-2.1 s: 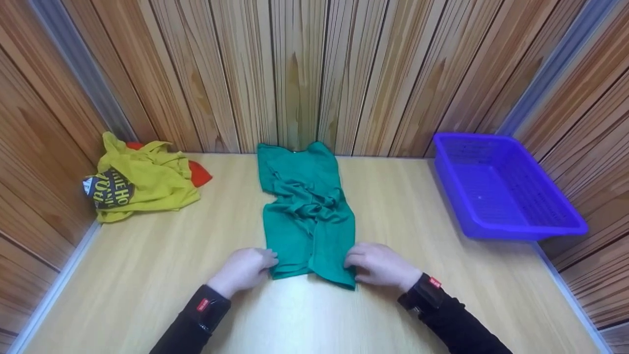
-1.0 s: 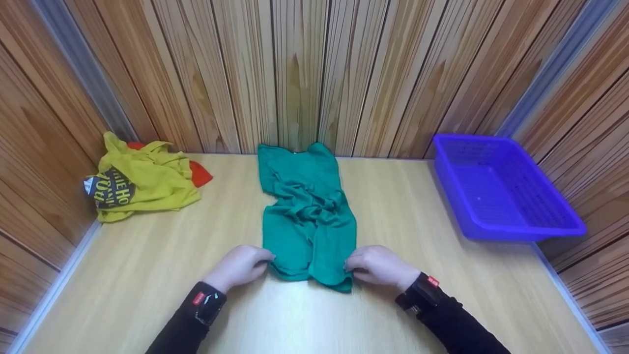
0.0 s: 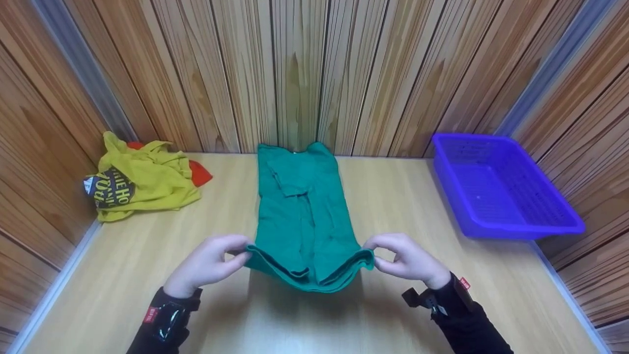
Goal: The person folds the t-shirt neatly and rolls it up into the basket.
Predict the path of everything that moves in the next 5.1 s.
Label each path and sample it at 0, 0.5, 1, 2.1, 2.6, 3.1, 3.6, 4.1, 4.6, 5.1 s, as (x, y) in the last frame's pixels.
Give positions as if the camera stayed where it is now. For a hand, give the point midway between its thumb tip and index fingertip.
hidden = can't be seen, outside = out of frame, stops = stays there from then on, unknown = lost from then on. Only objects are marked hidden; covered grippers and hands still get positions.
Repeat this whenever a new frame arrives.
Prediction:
left hand: (259, 254) (255, 252) (260, 233) (260, 224) (259, 233) (270, 259) (265, 273) (263, 273) (270, 274) (269, 282)
right hand: (371, 258) (369, 258) (363, 242) (356, 229) (356, 233) (347, 259) (346, 270) (348, 271) (357, 276) (362, 281)

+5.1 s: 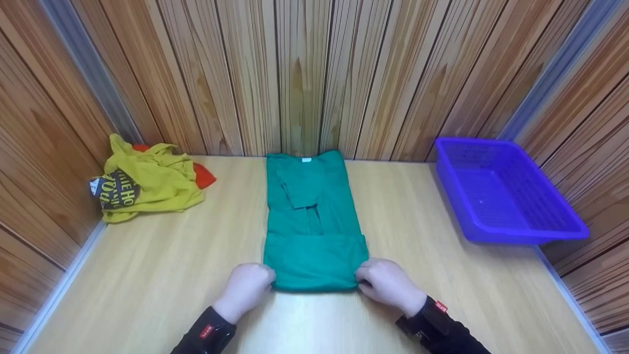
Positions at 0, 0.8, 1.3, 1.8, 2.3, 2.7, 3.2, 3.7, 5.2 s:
left hand: (270, 284) (277, 261) (277, 257) (276, 257) (276, 257) (277, 258) (281, 257) (279, 265) (278, 260)
right hand: (364, 284) (362, 263) (362, 259) (366, 256) (338, 266) (336, 273) (336, 272) (336, 271) (339, 259)

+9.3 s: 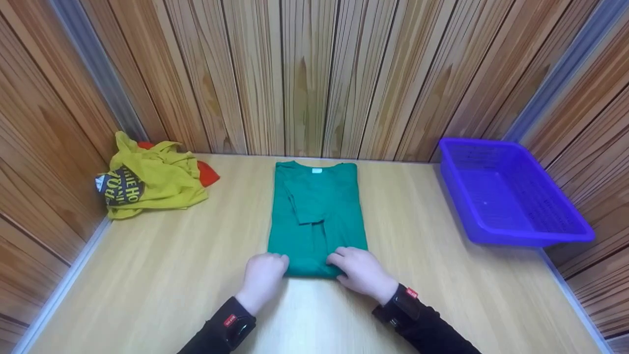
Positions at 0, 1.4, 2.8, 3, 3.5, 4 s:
left hand: (281, 268) (286, 245) (284, 247) (290, 246) (287, 250) (287, 251)
right hand: (337, 270) (340, 244) (335, 253) stops

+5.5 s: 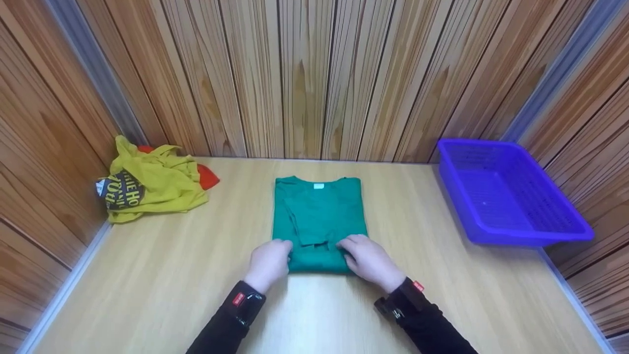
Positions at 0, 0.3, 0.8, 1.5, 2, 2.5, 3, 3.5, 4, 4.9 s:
left hand: (292, 258) (292, 259) (292, 258) (293, 257) (287, 262) (290, 271) (294, 260) stops
right hand: (345, 252) (342, 260) (344, 265) (345, 262) (344, 261) (347, 266) (346, 257) (346, 252) (344, 261) (345, 264)

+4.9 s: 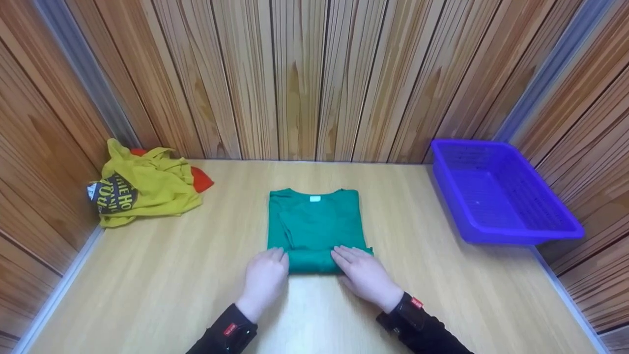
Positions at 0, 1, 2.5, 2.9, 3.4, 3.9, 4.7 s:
green t-shirt: (316, 233) (318, 237) (318, 243) (319, 244) (319, 242) (319, 242) (319, 254)
left hand: (288, 259) (282, 267) (285, 265) (285, 265) (293, 259) (289, 261) (290, 278)

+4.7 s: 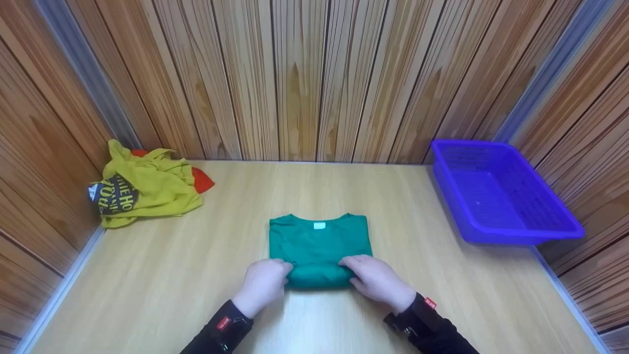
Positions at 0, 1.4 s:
left hand: (291, 278) (293, 265)

